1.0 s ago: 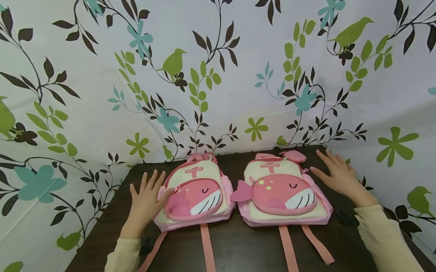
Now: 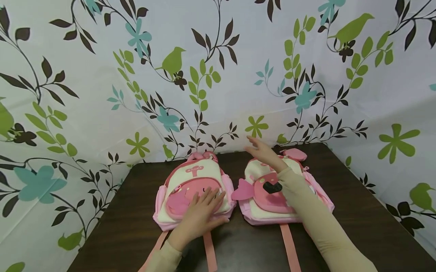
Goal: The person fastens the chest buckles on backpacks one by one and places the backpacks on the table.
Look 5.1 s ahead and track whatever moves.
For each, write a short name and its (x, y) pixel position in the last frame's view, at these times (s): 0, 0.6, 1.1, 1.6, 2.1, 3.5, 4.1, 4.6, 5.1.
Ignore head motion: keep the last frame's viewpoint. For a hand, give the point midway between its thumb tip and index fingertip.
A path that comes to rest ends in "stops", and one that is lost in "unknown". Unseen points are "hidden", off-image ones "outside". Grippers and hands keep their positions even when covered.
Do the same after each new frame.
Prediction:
pink and cream whale backpack: (194, 193) (194, 193) (194, 193) (194, 191) (195, 189) (214, 169) (195, 177) (190, 179) (189, 179)
left hand: (224, 210) (224, 216) (224, 216) (222, 214) (222, 212) (213, 187) (181, 179) (174, 172) (173, 169)
right hand: (245, 142) (225, 158) (218, 168) (217, 170) (218, 169) (216, 132) (194, 139) (184, 140) (188, 138)

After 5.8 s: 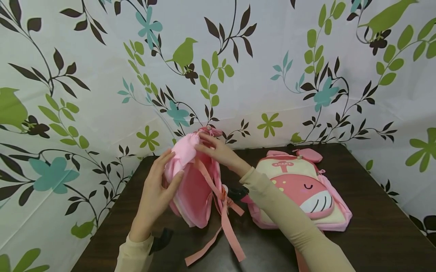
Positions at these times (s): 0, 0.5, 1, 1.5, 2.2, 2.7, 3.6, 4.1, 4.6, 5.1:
pink and cream whale backpack: (193, 180) (189, 179) (185, 180) (183, 179) (184, 180) (188, 182) (208, 184) (211, 186) stops
left hand: (175, 165) (168, 166) (163, 166) (156, 164) (155, 162) (155, 167) (169, 185) (172, 198) (171, 198) (173, 191)
right hand: (195, 140) (201, 152) (198, 164) (196, 176) (192, 185) (199, 187) (216, 187) (220, 187) (220, 186) (231, 173)

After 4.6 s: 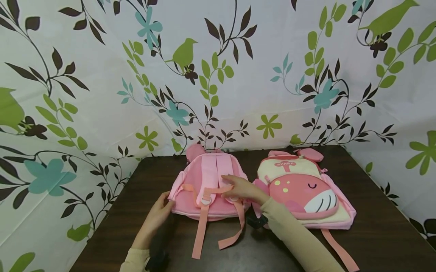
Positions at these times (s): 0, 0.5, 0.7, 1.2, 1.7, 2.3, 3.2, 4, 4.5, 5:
left hand: (170, 199) (171, 192) (179, 188) (206, 187) (215, 193) (216, 198) (216, 202) (212, 198) (214, 202) (217, 205)
right hand: (219, 188) (230, 174) (239, 165) (244, 169) (241, 179) (240, 184) (231, 193) (227, 201) (220, 200) (219, 200)

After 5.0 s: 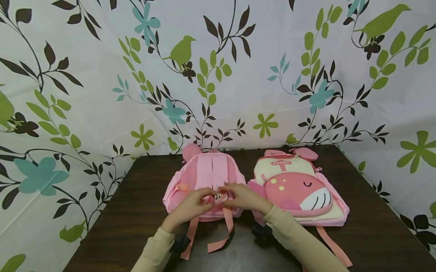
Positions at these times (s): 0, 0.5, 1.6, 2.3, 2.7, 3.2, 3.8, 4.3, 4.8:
left hand: (215, 204) (216, 203) (204, 191) (198, 183) (200, 185) (201, 186) stops
right hand: (217, 199) (217, 198) (214, 193) (207, 198) (212, 198) (218, 186) (215, 178) (212, 183) (211, 185)

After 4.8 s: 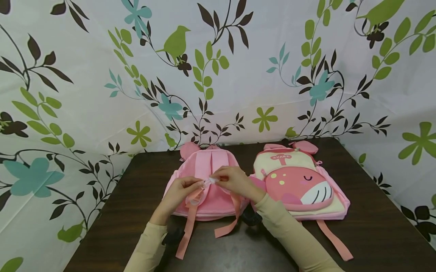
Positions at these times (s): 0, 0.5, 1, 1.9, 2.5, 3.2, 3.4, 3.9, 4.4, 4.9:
pink and cream whale backpack: (205, 185) (205, 185) (205, 185) (205, 187) (205, 188) (206, 187) (205, 187) (205, 188) (205, 188) (186, 194)
left hand: (201, 186) (201, 187) (201, 185) (202, 184) (205, 187) (199, 198) (199, 198) (206, 192) (214, 203) (192, 210)
right hand: (209, 182) (208, 185) (210, 186) (210, 188) (211, 186) (219, 190) (219, 189) (228, 184) (232, 183) (211, 188)

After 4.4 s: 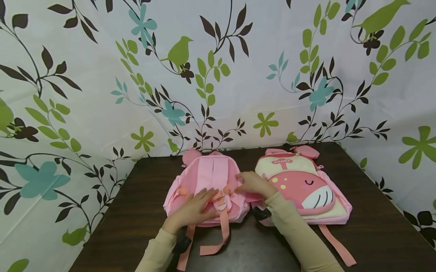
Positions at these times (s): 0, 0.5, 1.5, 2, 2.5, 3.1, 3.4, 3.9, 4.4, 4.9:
pink and cream whale backpack: (206, 191) (188, 197) (181, 200) stops
left hand: (215, 206) (194, 213) (189, 199) (213, 187) (236, 179) (249, 168) (254, 163) (259, 171) (261, 181) (261, 182)
right hand: (233, 187) (213, 192) (231, 180) (272, 178) (287, 193) (285, 208) (285, 212) stops

